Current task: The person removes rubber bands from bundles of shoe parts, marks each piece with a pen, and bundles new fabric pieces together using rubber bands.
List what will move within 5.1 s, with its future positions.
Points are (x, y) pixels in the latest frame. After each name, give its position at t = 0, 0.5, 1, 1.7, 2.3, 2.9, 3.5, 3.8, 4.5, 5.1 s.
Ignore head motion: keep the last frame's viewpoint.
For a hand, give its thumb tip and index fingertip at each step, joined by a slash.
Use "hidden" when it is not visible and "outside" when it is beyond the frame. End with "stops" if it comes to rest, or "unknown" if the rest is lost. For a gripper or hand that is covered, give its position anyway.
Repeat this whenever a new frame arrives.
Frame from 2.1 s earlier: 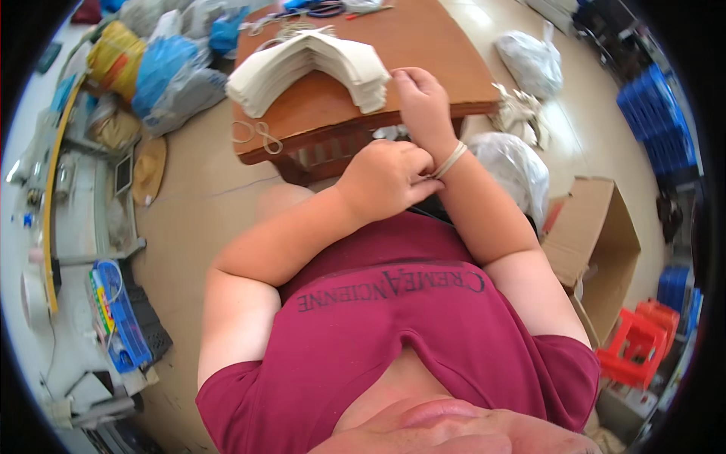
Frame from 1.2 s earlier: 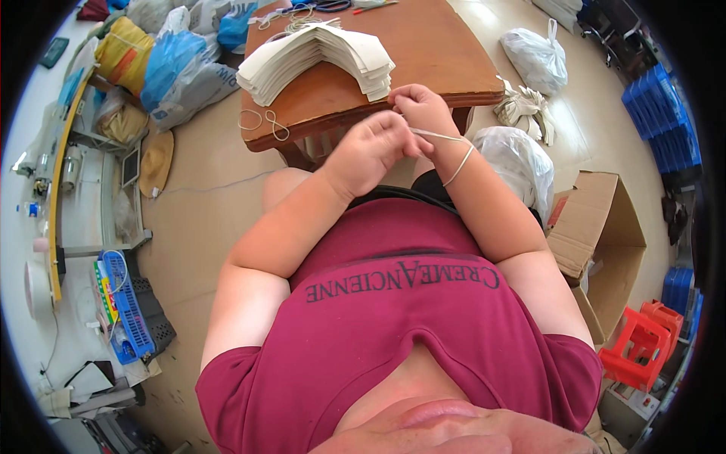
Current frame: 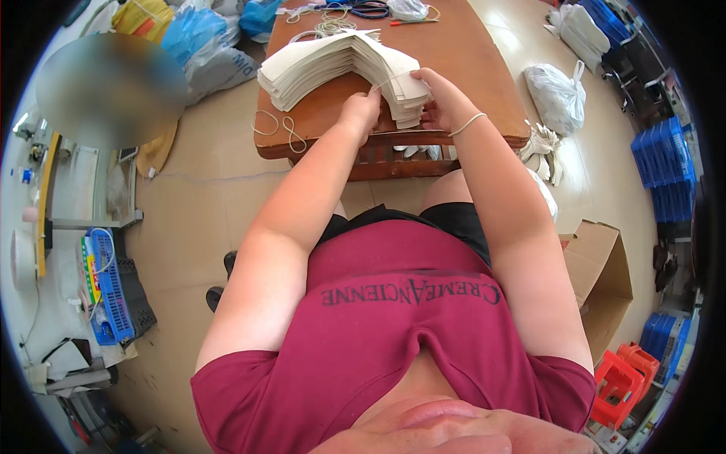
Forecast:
stack of cream fabric shoe pieces: (354, 53) (363, 67) (360, 70) stops
white rubber band: (380, 85) (397, 163) (394, 174) (394, 122) (397, 119) (400, 116) (398, 119) (392, 121) (436, 123) (440, 87)
left hand: (378, 86)/(382, 105) (384, 111)/(389, 130) (382, 115)/(386, 147) (381, 126)/(388, 155) (378, 127)/(383, 148) (379, 144)/(375, 156) (385, 128)/(399, 137) (372, 123)/(397, 128) (398, 117)/(404, 124) (402, 120)/(401, 130)
right hand: (409, 70)/(409, 91) (413, 105)/(403, 119) (416, 114)/(399, 123) (411, 123)/(391, 129) (414, 122)/(394, 128) (422, 118)/(402, 125) (417, 123)/(399, 126) (407, 128)/(394, 135) (477, 98)/(473, 113) (451, 74)/(439, 29)

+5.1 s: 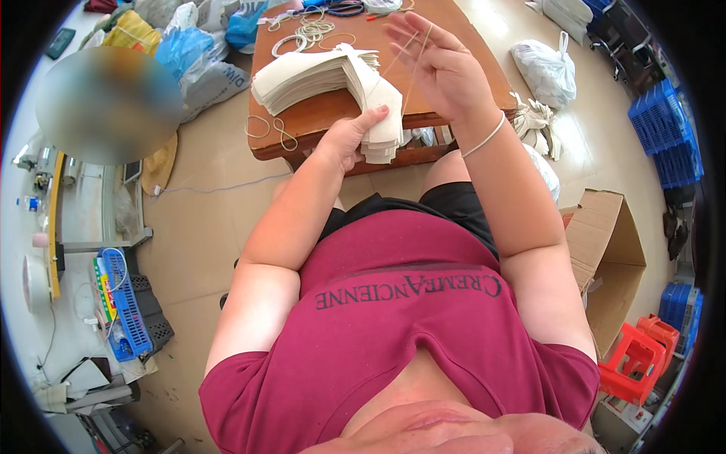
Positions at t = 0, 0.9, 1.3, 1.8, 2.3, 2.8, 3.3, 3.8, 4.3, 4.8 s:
stack of cream fabric shoe pieces: (345, 68) (347, 64) (345, 63) (349, 64) (346, 55) (338, 54) (339, 56) (336, 60) (339, 61) (346, 60)
white rubber band: (411, 68) (386, 86) (390, 104) (385, 107) (375, 126) (372, 139) (372, 92) (374, 94) (376, 91) (387, 88)
left hand: (384, 107)/(386, 118) (374, 79)/(383, 95) (339, 79)/(352, 85) (346, 80)/(355, 84) (344, 77)/(357, 79) (354, 124)/(355, 119) (359, 123)/(363, 120) (368, 117)/(371, 100) (360, 104)/(354, 99) (371, 95)/(368, 92)
right hand: (419, 54)/(401, 14) (392, 73)/(402, 70) (428, 167)/(436, 158) (405, 194)/(386, 178) (379, 147)/(376, 142) (394, 166)/(393, 162) (403, 149)/(392, 142) (421, 125)/(409, 114) (409, 94)/(405, 109) (395, 100)/(389, 106)

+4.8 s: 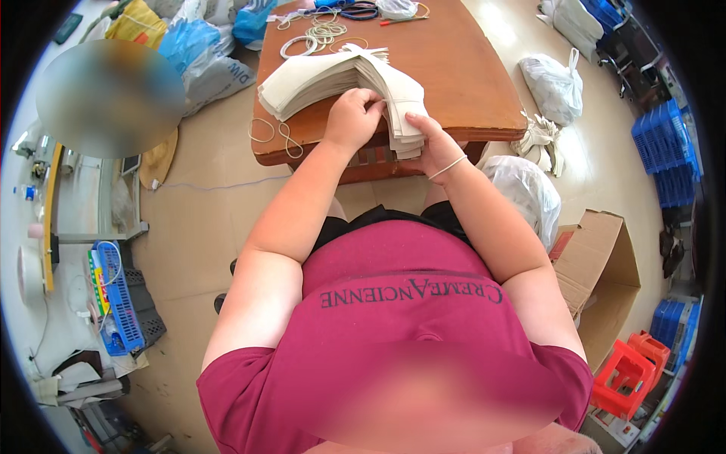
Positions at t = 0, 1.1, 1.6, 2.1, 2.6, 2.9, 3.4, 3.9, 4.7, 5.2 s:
stack of cream fabric shoe pieces: (358, 67) (428, 60) (428, 60) (437, 68) (442, 68) (437, 70) (435, 71) (435, 69) (427, 80) (426, 84)
white rubber band: (403, 102) (488, 80) (519, 89) stops
thin pale rubber band: hidden hidden (384, 97) (384, 97) (375, 115) (294, 108) stops
left hand: (382, 104)/(379, 101) (373, 77)/(358, 89) (389, 90)/(394, 102) (382, 99)/(395, 110) (360, 118)/(360, 117) (278, 108)/(279, 105) (394, 100)/(391, 98) (385, 104)/(403, 103) (394, 124)/(394, 126) (403, 133)/(414, 132)
right hand: (407, 113)/(399, 118) (501, 77)/(490, 83) (418, 105)/(396, 123) (432, 110)/(404, 119) (444, 109)/(419, 114) (432, 118)/(410, 124) (449, 104)/(407, 119) (430, 101)/(402, 116) (410, 135)/(391, 137) (413, 129)/(401, 141)

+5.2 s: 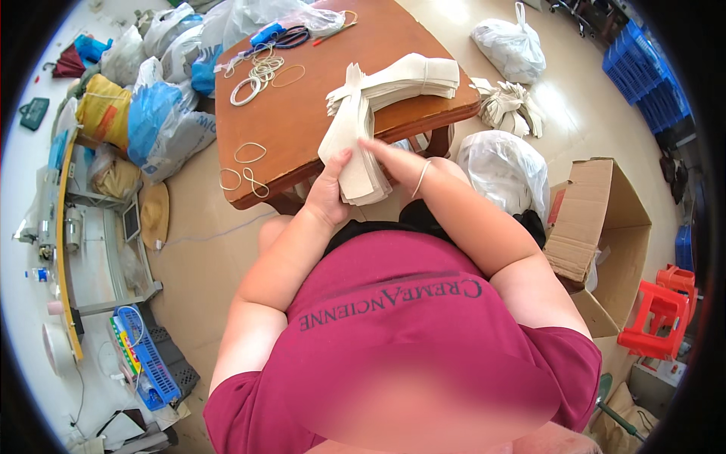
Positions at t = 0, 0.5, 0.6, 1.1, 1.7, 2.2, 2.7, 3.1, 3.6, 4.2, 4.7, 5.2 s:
stack of cream fabric shoe pieces: (358, 93) (334, 88) (319, 87) (311, 92) (312, 92) (313, 90) (305, 78) (305, 83) (306, 83) (306, 83) (317, 81) (319, 84)
white rubber band: (427, 72) (391, 53) (369, 50) (345, 66) stops
white rubber band: (421, 179) (421, 179) (421, 179) (421, 179) (421, 179) (421, 179) (421, 179) (421, 179) (371, 147) (374, 153) (362, 159) (311, 149)
left hand: (347, 149)/(363, 142) (319, 142)/(336, 136) (313, 137)/(328, 134) (318, 135)/(329, 137) (307, 126)/(320, 134) (310, 126)/(323, 132) (314, 174)/(319, 166) (363, 166)/(353, 154) (373, 177)/(368, 171) (370, 176)/(366, 174) (306, 172)/(295, 183) (282, 166)/(276, 182)
right hand: (357, 140)/(356, 154) (401, 53)/(379, 71) (384, 56)/(365, 73) (331, 115)/(316, 155) (318, 129)/(313, 152) (321, 132)/(313, 149) (306, 104)/(295, 120) (304, 109)/(292, 123) (306, 109)/(295, 124) (306, 110)/(295, 125) (344, 104)/(322, 124) (336, 115)/(326, 126)

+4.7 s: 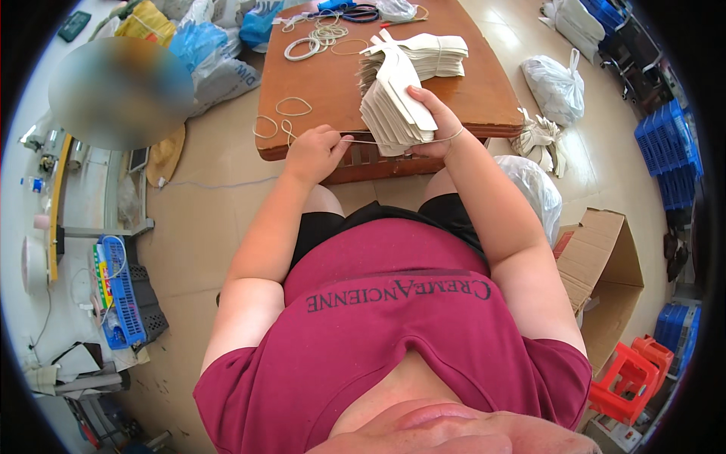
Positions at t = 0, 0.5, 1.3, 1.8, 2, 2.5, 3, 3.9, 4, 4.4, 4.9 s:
white rubber band: (408, 143) (371, 116) (364, 99) (377, 85) (375, 88) (373, 89) (371, 90) (363, 77) (363, 78) (370, 79) (382, 71)
left hand: (348, 140)/(334, 148) (332, 125)/(321, 139) (344, 102)/(352, 115) (358, 93)/(369, 89) (359, 99)/(362, 93) (358, 112)/(362, 112) (358, 109)/(362, 112) (379, 81)/(377, 84) (378, 82)/(374, 83) (374, 80)/(374, 83) (370, 84)/(352, 81)
right hand: (411, 85)/(381, 98) (398, 94)/(380, 103) (404, 91)/(381, 101) (398, 86)/(376, 96) (395, 89)/(375, 98) (392, 87)/(374, 98) (398, 84)/(374, 96) (417, 62)/(401, 61) (423, 50)/(404, 53) (380, 87)/(380, 81) (401, 38)/(401, 43)

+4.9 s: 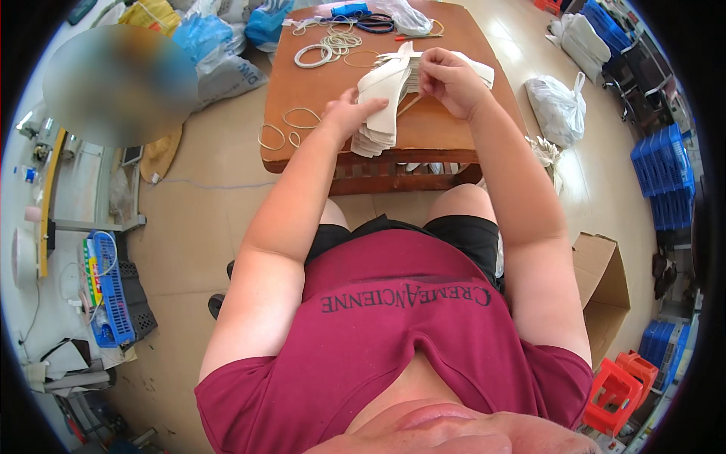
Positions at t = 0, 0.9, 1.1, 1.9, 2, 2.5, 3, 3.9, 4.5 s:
stack of cream fabric shoe pieces: (403, 65) (392, 78) (387, 98) (401, 66) (401, 66) (401, 66) (403, 69) (389, 73) (397, 74)
white rubber band: (408, 101) (378, 77) (387, 90) (379, 99) (376, 99) (369, 159) (390, 121) (386, 120) (382, 111)
left hand: (384, 103)/(364, 96) (386, 104)/(369, 68) (387, 107)/(375, 98) (319, 75)/(336, 83) (319, 76)/(334, 82) (342, 123)/(351, 118) (361, 128)/(359, 135) (357, 135)/(351, 122) (366, 107)/(377, 105)
right hand: (423, 61)/(423, 66) (359, 51)/(349, 57) (360, 64)/(343, 63) (416, 148)/(419, 143) (416, 166)/(419, 153) (394, 177)/(384, 164) (386, 178)/(395, 171) (418, 162)/(409, 151) (389, 126)/(395, 110)

